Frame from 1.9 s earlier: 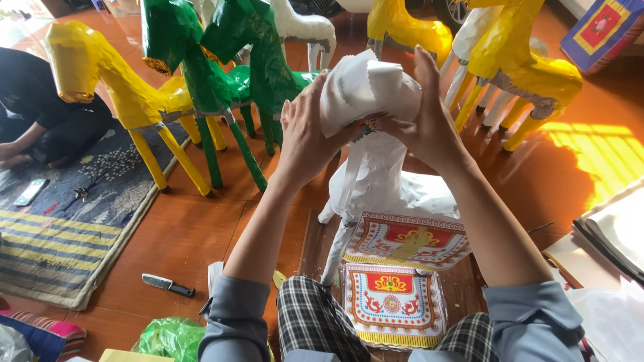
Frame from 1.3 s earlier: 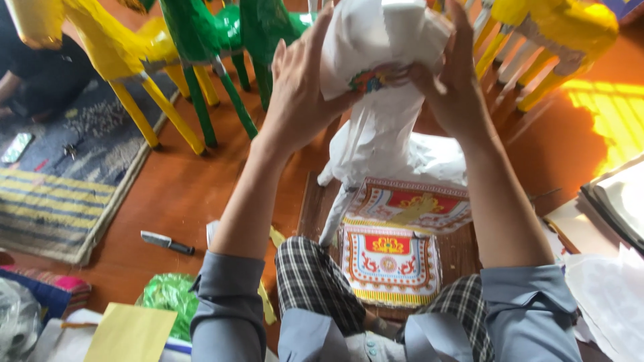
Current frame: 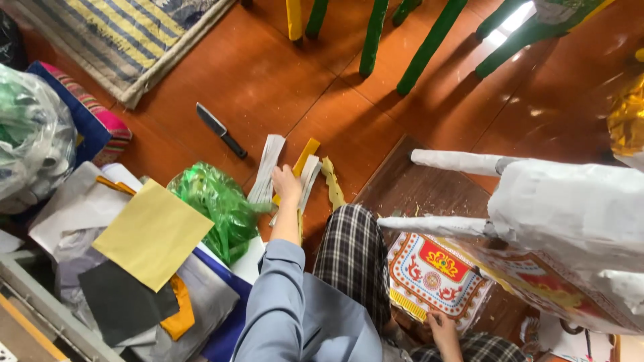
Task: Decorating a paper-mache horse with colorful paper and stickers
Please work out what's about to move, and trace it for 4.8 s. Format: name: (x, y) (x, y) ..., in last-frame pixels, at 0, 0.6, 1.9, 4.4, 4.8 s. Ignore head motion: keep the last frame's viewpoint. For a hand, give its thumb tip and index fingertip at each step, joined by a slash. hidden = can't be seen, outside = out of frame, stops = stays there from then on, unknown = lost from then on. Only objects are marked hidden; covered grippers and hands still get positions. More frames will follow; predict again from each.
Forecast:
bundle of gold paper strips: (300, 165) (360, 211) (415, 252) (380, 238) (311, 224)
left hand: (294, 174)/(290, 173) (370, 258)/(364, 255) (423, 298)/(416, 282) (376, 251)/(391, 253) (273, 220)/(310, 217)
right hand: (428, 312)/(425, 314) (388, 286)/(382, 276) (417, 275)/(417, 276) unknown

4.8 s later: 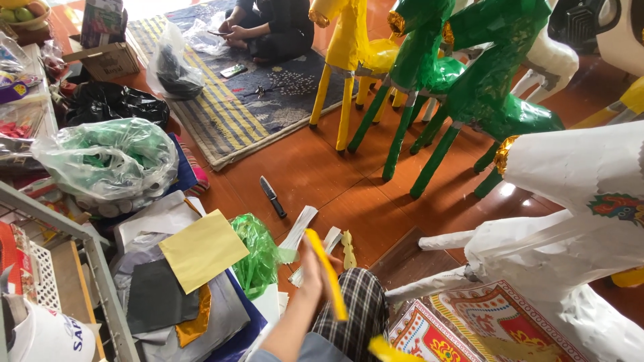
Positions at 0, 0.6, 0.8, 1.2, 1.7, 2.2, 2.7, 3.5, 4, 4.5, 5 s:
bundle of gold paper strips: (327, 274) (277, 329) (283, 340) stops
single gold cut-paper strip with pale back: hidden (439, 346) (455, 357) outside outside (421, 346) (421, 354) (416, 346) stops
thin dark glue stick: hidden hidden hidden hidden hidden outside outside outside (454, 357) outside outside
left hand: (305, 238)/(331, 247) (338, 301)/(338, 285) outside/(447, 334) outside outside (413, 361)/(411, 361) outside/(414, 360) (406, 360)/(405, 347) outside/(407, 350) outside/(403, 352) (409, 361)/(408, 349)

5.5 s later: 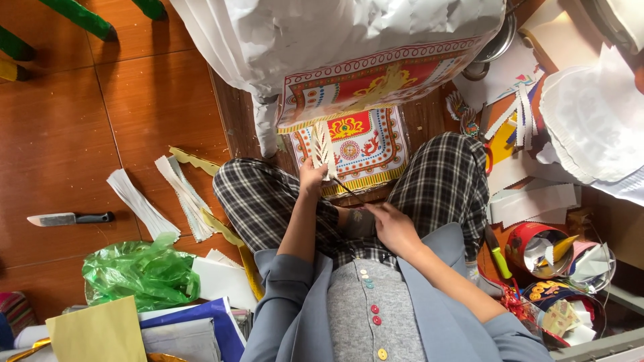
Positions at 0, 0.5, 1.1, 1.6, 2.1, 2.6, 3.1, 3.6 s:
thin dark glue stick: (350, 192) (337, 163) (326, 140) (328, 144) (331, 164) (345, 189) (353, 192) hidden
left hand: (327, 164)/(320, 156) (322, 155)/(317, 157) (334, 163)/(333, 165) (331, 164)/(328, 159) (327, 161)/(321, 149) (322, 161)/(319, 147) (320, 165)/(311, 148) (319, 180)/(316, 164)
right hand: (378, 216)/(365, 203) (361, 188)/(349, 173) (343, 156)/(333, 146) (345, 163)/(335, 153) (353, 190)/(341, 176) (375, 217)/(360, 200) (382, 221)/(371, 207) (486, 94)/(488, 95)

